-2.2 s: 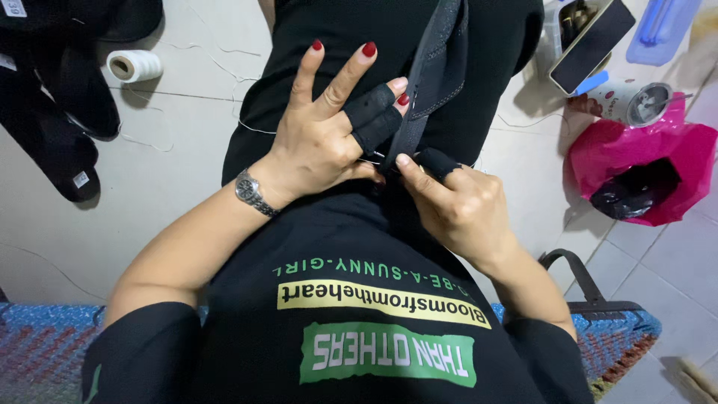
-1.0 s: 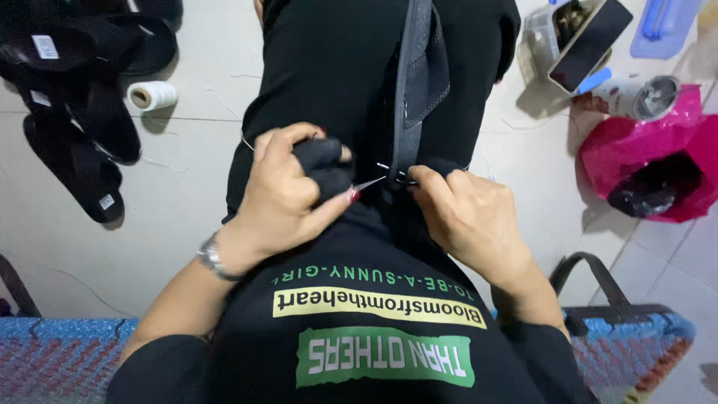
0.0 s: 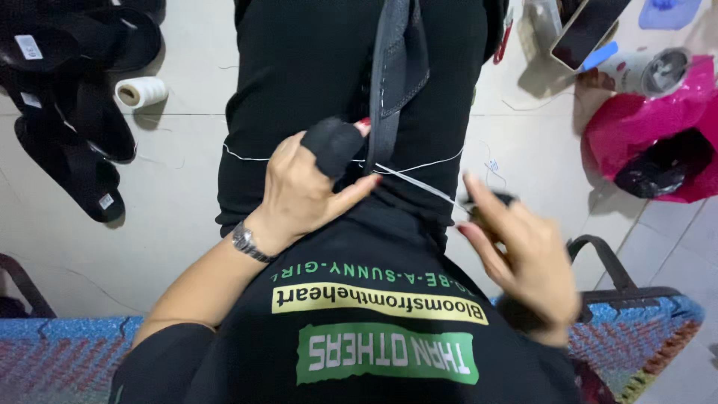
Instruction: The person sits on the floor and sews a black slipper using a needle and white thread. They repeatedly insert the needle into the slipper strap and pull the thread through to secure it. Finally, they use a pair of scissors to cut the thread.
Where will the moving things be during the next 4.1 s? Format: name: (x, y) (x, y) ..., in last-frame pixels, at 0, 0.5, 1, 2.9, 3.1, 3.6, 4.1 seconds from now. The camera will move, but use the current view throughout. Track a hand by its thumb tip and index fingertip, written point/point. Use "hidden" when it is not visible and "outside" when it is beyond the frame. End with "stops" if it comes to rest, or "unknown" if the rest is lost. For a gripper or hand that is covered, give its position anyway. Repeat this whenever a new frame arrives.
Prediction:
black slipper with white stitching: (395, 76) (403, 70) (389, 85) (389, 85) (389, 85) (381, 85) (394, 83)
wooden-handled needle awl: (471, 209) (477, 209) (651, 195) (441, 182) (412, 179) (405, 178) (425, 172)
length of white thread: (409, 177) (413, 177) (379, 175) (368, 152) (364, 159) (353, 165) (343, 166)
left hand: (382, 187)/(360, 139) (388, 181)/(373, 145) (139, 96)/(97, 92) (238, 161)/(242, 125) (323, 224)/(335, 208) (328, 187)/(296, 206) (259, 143)/(219, 64)
right hand: (455, 240)/(460, 193) (445, 212)/(437, 199) (641, 177)/(643, 161) (414, 170)/(417, 147) (385, 176)/(393, 148) (386, 163)/(390, 177) (425, 183)/(397, 159)

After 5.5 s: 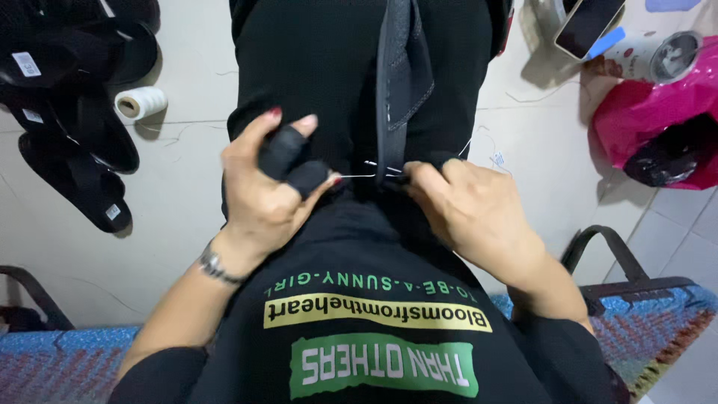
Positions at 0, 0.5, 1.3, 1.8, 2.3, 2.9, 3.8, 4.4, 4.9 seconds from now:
black slipper with white stitching: (402, 84) (399, 77) (391, 85) (404, 79) (384, 86) stops
wooden-handled needle awl: (395, 171) (391, 168) (483, 213) (462, 191) (622, 174) (471, 185) (457, 158) (415, 163) (388, 158)
length of white thread: (359, 176) (361, 167) (383, 177) (407, 173) (375, 168) (401, 171) (430, 127) stops
left hand: (345, 179)/(330, 156) (361, 191)/(359, 175) (352, 203)/(321, 155) (392, 184)/(365, 136) (252, 152)/(222, 144) (340, 235)/(349, 217) (151, 140)/(105, 134) (362, 191)/(347, 107) (362, 192)/(350, 108)
right hand: (408, 188)/(410, 174) (410, 183)/(402, 168) (431, 236)/(465, 182) (449, 189)/(441, 186) (604, 131)/(602, 134) (424, 200)/(425, 200) (469, 173)/(453, 145) (423, 186)/(382, 156) (390, 184)/(365, 154)

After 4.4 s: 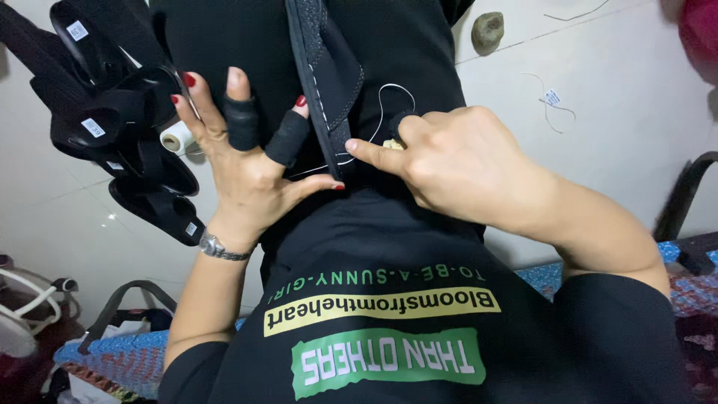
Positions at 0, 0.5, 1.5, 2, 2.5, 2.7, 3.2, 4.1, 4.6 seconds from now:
black slipper with white stitching: (325, 84) (321, 83) (304, 76) (296, 82) (313, 86) (313, 86) (313, 86) (332, 84) (327, 81)
wooden-handled needle awl: (392, 146) (362, 147) (423, 164) (416, 157) (389, 181) (369, 191) (535, 144) (392, 148) (422, 140)
length of white thread: (376, 126) (376, 126) (338, 161) (323, 172) (336, 162) (318, 172) (316, 173) (315, 185) (335, 139)
left hand: (346, 187)/(308, 105) (339, 190)/(309, 106) (352, 177)/(306, 161) (364, 187)/(297, 139) (331, 194)/(299, 152) (322, 195)/(302, 171) (179, 187)/(154, 164) (307, 224)/(286, 255) (223, 181)/(161, 133)
right hand: (407, 169)/(353, 148) (372, 173)/(337, 149) (458, 192)/(398, 156) (377, 178)/(381, 177) (423, 158)/(387, 138) (380, 172)/(374, 159) (486, 123)/(490, 92) (359, 141)/(371, 145) (418, 167)/(385, 135)

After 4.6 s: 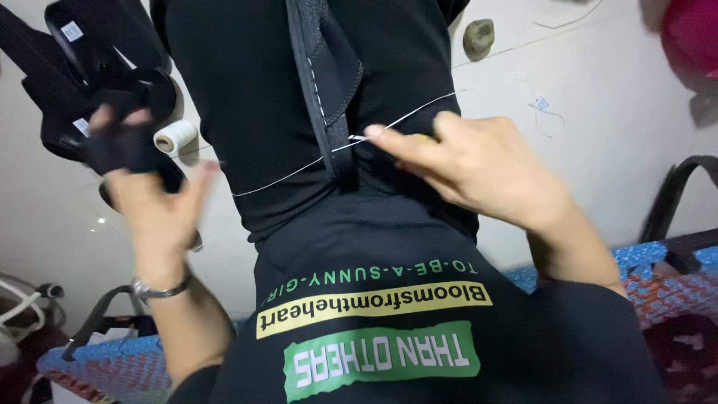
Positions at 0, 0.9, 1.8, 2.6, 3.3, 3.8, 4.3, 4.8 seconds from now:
black slipper with white stitching: (325, 81) (334, 77) (335, 74) (326, 73) (333, 68) (332, 62) stops
wooden-handled needle awl: (417, 140) (391, 144) (372, 148) (459, 166) (445, 153) (566, 93) (453, 145) (446, 82)
length of white thread: (337, 149) (337, 149) (281, 187) (351, 159) (380, 143) (351, 158) (359, 154) (354, 134)
left hand: (217, 179)/(156, 129) (345, 194)/(322, 105) (288, 202)/(293, 185) (347, 189)/(302, 158) (359, 186)/(314, 139) (152, 167)/(117, 151) (328, 234)/(339, 213) (332, 225)/(299, 253)
right hand: (413, 167)/(381, 135) (384, 164)/(349, 144) (377, 168)/(373, 155) (449, 203)/(426, 157) (444, 144)/(418, 146) (514, 80)/(516, 58) (395, 163)/(396, 162) (401, 88)/(417, 98)

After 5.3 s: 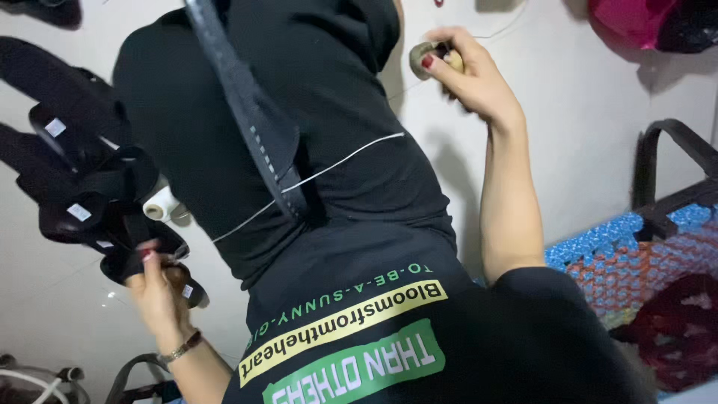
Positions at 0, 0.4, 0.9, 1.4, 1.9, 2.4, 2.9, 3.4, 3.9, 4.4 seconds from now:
black slipper with white stitching: (249, 112) (249, 112) (249, 112) (249, 112) (227, 129) (229, 132) (230, 135) (238, 132) (252, 135) (265, 132)
wooden-handled needle awl: (452, 59) (495, 40) (466, 75) stops
length of white thread: (314, 176) (314, 176) (314, 176) (335, 185) (289, 196) (301, 197) (293, 196) (240, 189) (269, 193) (206, 245)
red thread snips: (439, 2) (439, 2) outside (437, 19) (269, 189) (255, 190) (249, 198) (271, 174) (294, 157) (292, 158)
left hand: (153, 255)/(157, 247) (205, 221)/(179, 206) (188, 191)/(112, 172) (267, 188)/(275, 213) (345, 236)/(337, 236) (316, 247)/(317, 269) (331, 232)/(317, 249) (211, 217)/(196, 219) (251, 209)/(241, 239) (254, 197)/(250, 221)
right hand: (429, 74)/(429, 64) (485, 63)/(477, 44) (422, 4)/outside (425, 39)/(432, 7) (293, 192)/(271, 167) (282, 190)/(259, 175) (283, 188)/(256, 181) (301, 185)/(283, 158) (314, 167)/(300, 141) (313, 168)/(299, 140)

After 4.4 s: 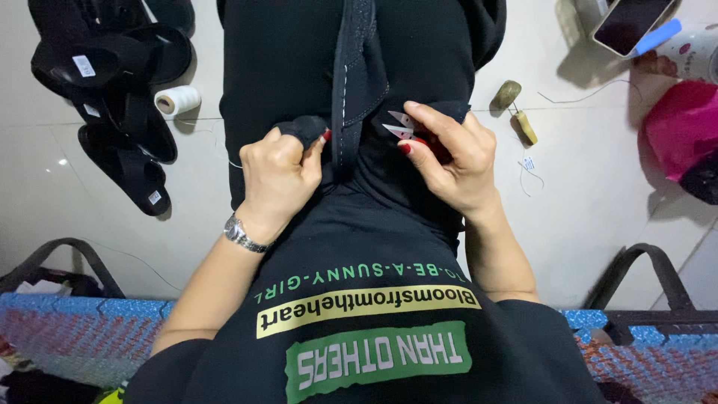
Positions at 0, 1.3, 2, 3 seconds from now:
black slipper with white stitching: (357, 88) (356, 82) (370, 76) (388, 40)
length of white thread: (234, 165) (236, 175) (322, 140) (279, 106)
red thread snips: (406, 129) (411, 132) (371, 155) (349, 158)
left hand: (320, 144)/(304, 164) (347, 184)/(310, 186) (307, 182)/(298, 169) (192, 140)/(202, 148)
right hand: (407, 146)/(411, 115) (404, 145)/(412, 115) (384, 170)/(381, 140) (350, 188)/(372, 138)

